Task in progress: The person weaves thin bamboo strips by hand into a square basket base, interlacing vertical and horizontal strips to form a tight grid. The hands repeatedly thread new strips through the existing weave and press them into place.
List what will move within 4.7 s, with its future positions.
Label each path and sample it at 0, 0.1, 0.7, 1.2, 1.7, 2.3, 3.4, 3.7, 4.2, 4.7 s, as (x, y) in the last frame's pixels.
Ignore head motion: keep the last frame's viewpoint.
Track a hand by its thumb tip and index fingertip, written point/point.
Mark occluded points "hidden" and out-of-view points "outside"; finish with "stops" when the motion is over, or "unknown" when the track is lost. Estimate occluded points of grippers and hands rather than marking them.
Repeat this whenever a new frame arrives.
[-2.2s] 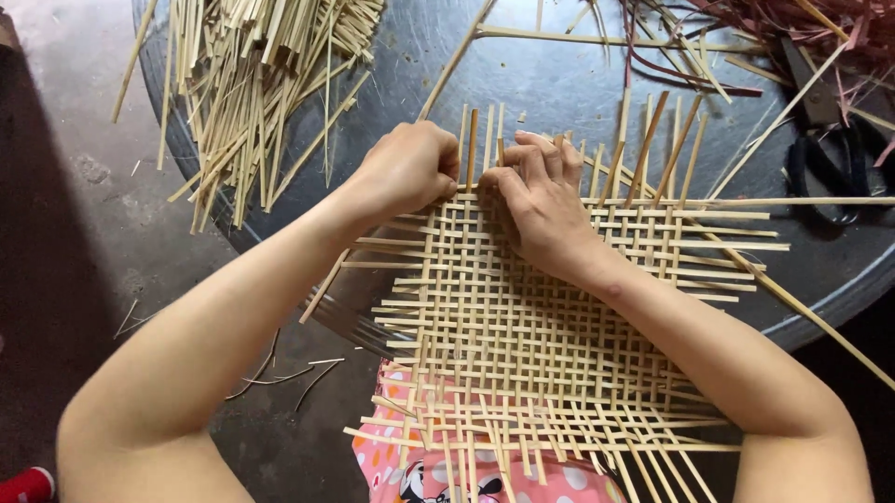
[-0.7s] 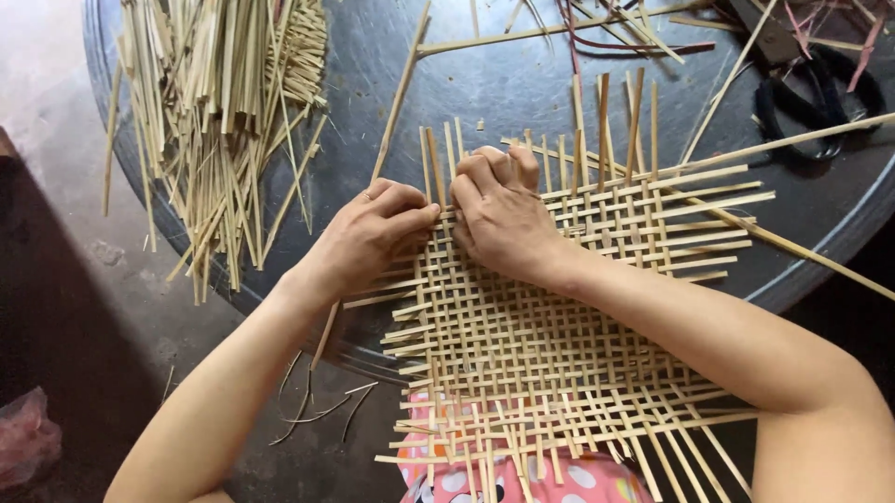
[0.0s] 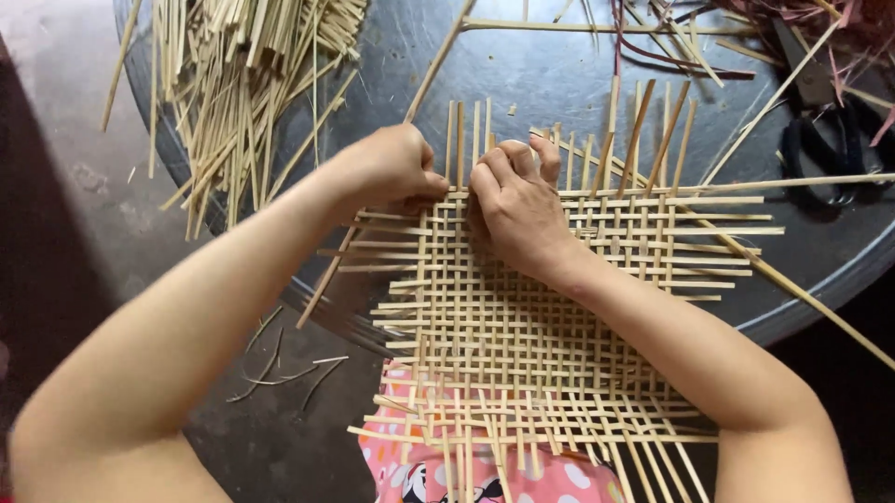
long orange-tan bamboo strip: (414, 106) (414, 106) (414, 106) (414, 106) (414, 106) (414, 106) (414, 106) (424, 108) (373, 65) (696, 134)
left hand: (446, 186)/(420, 195) (439, 191)/(421, 196) (436, 178)/(428, 188) (442, 185)/(419, 169) (455, 186)/(410, 179) (383, 174)/(369, 190) (280, 203)/(285, 209) (388, 162)/(358, 170) (340, 114)/(346, 117) (601, 162)/(601, 138)
right hand: (479, 195)/(480, 190) (475, 197)/(481, 191) (472, 201)/(480, 194) (471, 183)/(477, 179) (515, 169)/(493, 141) (521, 284)/(520, 214) (468, 234)/(462, 214) (474, 241)/(468, 222) (541, 169)/(528, 161) (698, 113)/(637, 123)

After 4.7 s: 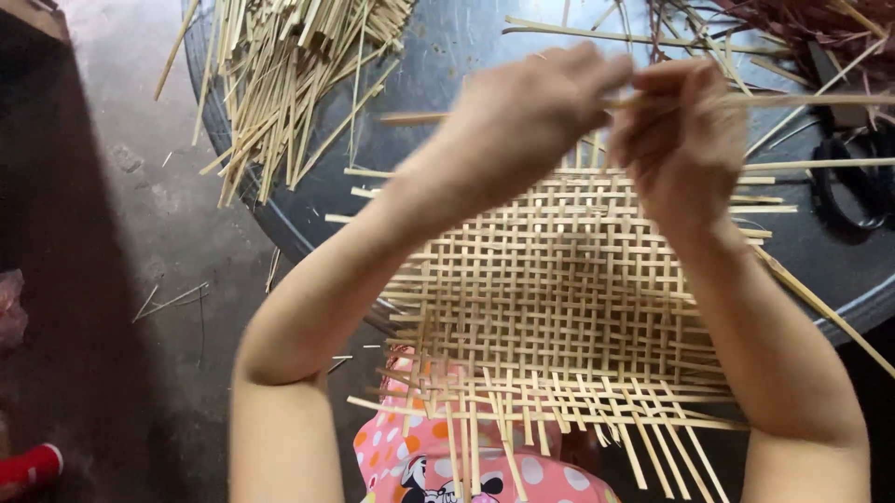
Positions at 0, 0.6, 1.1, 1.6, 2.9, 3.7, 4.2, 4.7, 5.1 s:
long orange-tan bamboo strip: (699, 102) (769, 122) (720, 163) (707, 166) (704, 177) (705, 166) (701, 164) (700, 163) (701, 154)
left hand: (606, 123)/(607, 97) (511, 129)/(521, 129) (470, 113)/(468, 100) (465, 143)/(464, 144) (443, 132)/(448, 110) (466, 160)/(475, 154) (470, 165)/(483, 157) (457, 103)/(453, 85) (488, 207)/(474, 158)
right hand: (702, 70)/(642, 88) (543, 130)/(564, 108) (552, 162)/(554, 161) (542, 172)/(545, 172) (543, 180)/(532, 175) (543, 178)/(521, 170) (542, 181)/(522, 179) (545, 167)/(524, 167) (526, 174)/(516, 172)

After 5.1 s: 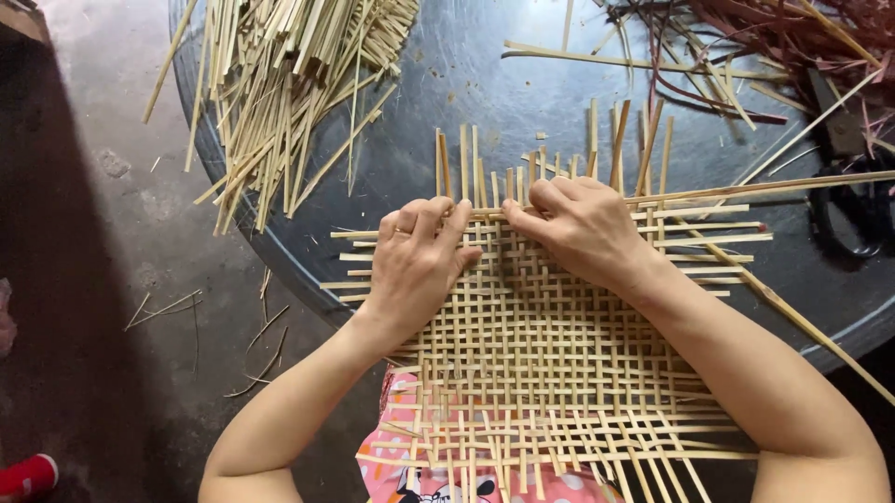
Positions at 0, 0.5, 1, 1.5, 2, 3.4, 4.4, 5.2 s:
long orange-tan bamboo strip: (692, 194) (691, 191) (691, 191) (671, 180) (665, 179) (683, 210) (680, 216) (684, 217)
left hand: (486, 252)/(468, 205) (484, 245)/(467, 208) (445, 172)/(429, 152) (454, 188)/(460, 188) (457, 189)/(462, 191) (456, 192)/(450, 199) (469, 192)/(445, 200) (455, 191)/(466, 191)
right hand: (521, 216)/(511, 213) (520, 212)/(519, 213) (516, 207)/(511, 212) (518, 209)/(504, 208) (510, 217)/(491, 208) (484, 211)/(471, 210) (481, 222)/(483, 228) (478, 220)/(476, 213)

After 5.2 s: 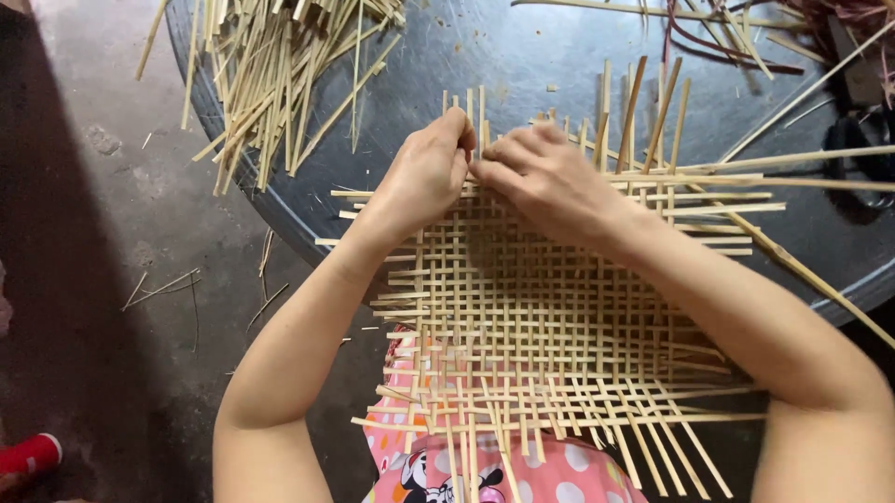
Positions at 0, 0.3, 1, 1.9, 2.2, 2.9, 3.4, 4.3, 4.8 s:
long orange-tan bamboo strip: (699, 179) (702, 179) (574, 108) (636, 78) (590, 135) (616, 80) (636, 81) (704, 126) (630, 83)
left hand: (457, 150)/(469, 151) (472, 158)/(473, 165) (480, 172)/(473, 172) (465, 170)/(466, 166) (464, 169)/(466, 164) (475, 167)/(472, 166) (476, 174)/(475, 167) (491, 171)/(475, 170) (493, 165)/(483, 163)
right hand: (481, 180)/(479, 173) (625, 250)/(593, 237) (569, 144)/(524, 83) (472, 96)/(473, 82) (444, 108)/(455, 86) (529, 145)/(528, 149) (495, 145)/(478, 115) (523, 223)/(517, 219) (511, 174)/(520, 177)

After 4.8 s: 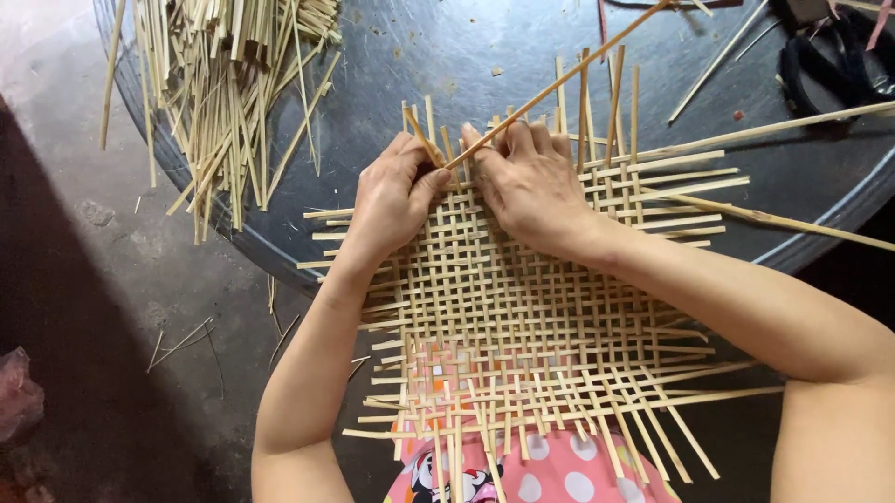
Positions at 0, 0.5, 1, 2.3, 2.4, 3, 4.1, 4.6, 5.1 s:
long orange-tan bamboo strip: (573, 73) (577, 67) (567, 63) outside outside stops
pale bamboo strip: hidden hidden hidden hidden hidden (184, 77) outside outside outside
left hand: (453, 170)/(444, 168) (452, 172)/(443, 168) (454, 168)/(448, 169) (260, 34)/(228, 42) (230, 33)/(232, 46) (146, 212)/(159, 213) (237, 34)/(238, 49) (228, 19)/(221, 27) (258, 85)/(258, 93)
right hand: (475, 175)/(487, 175) (470, 165)/(468, 149) (463, 170)/(462, 144) unknown

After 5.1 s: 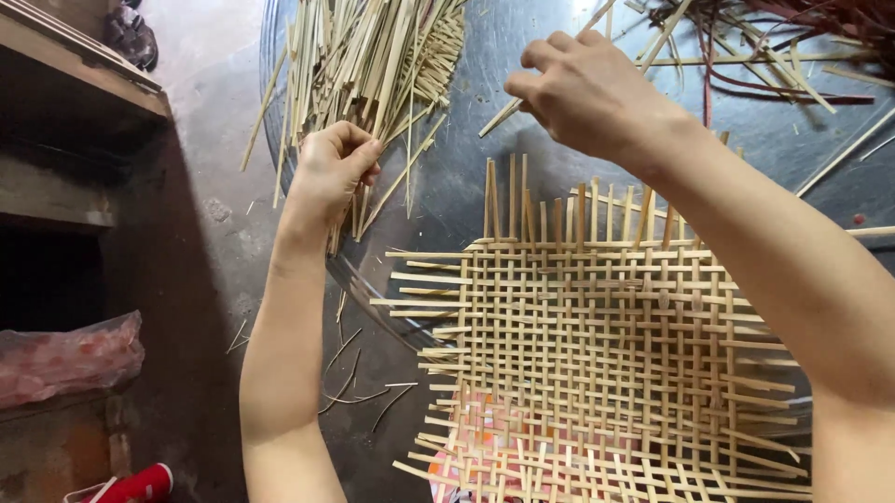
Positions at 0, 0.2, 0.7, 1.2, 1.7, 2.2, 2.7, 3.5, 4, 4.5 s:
woven bamboo basket base: (598, 361) (598, 361) (598, 361) (598, 361) (598, 361) (598, 361) (598, 361) (598, 361) (598, 361) (578, 350)
long yellowish bamboo strip: hidden hidden hidden (363, 32) (339, 67) (364, 210) (641, 246) (708, 232) (724, 239) (724, 245)
left hand: (380, 146)/(379, 153) (380, 151)/(371, 167) (355, 67)/(357, 72) (347, 65)/(351, 70) (304, 144)/(295, 152) (252, 471)/(261, 473) (389, 365)/(380, 298) (476, 204)/(481, 194) (482, 193)/(480, 160) (481, 206)/(482, 203)
right hand: (540, 96)/(524, 90) (544, 117)/(533, 106) (582, 148)/(555, 147) (574, 157)/(556, 145) (571, 160)/(555, 141) (392, 273)/(303, 274) (491, 291)/(513, 296) (560, 228)/(572, 231) (566, 225)/(550, 214) (576, 226)/(561, 225)

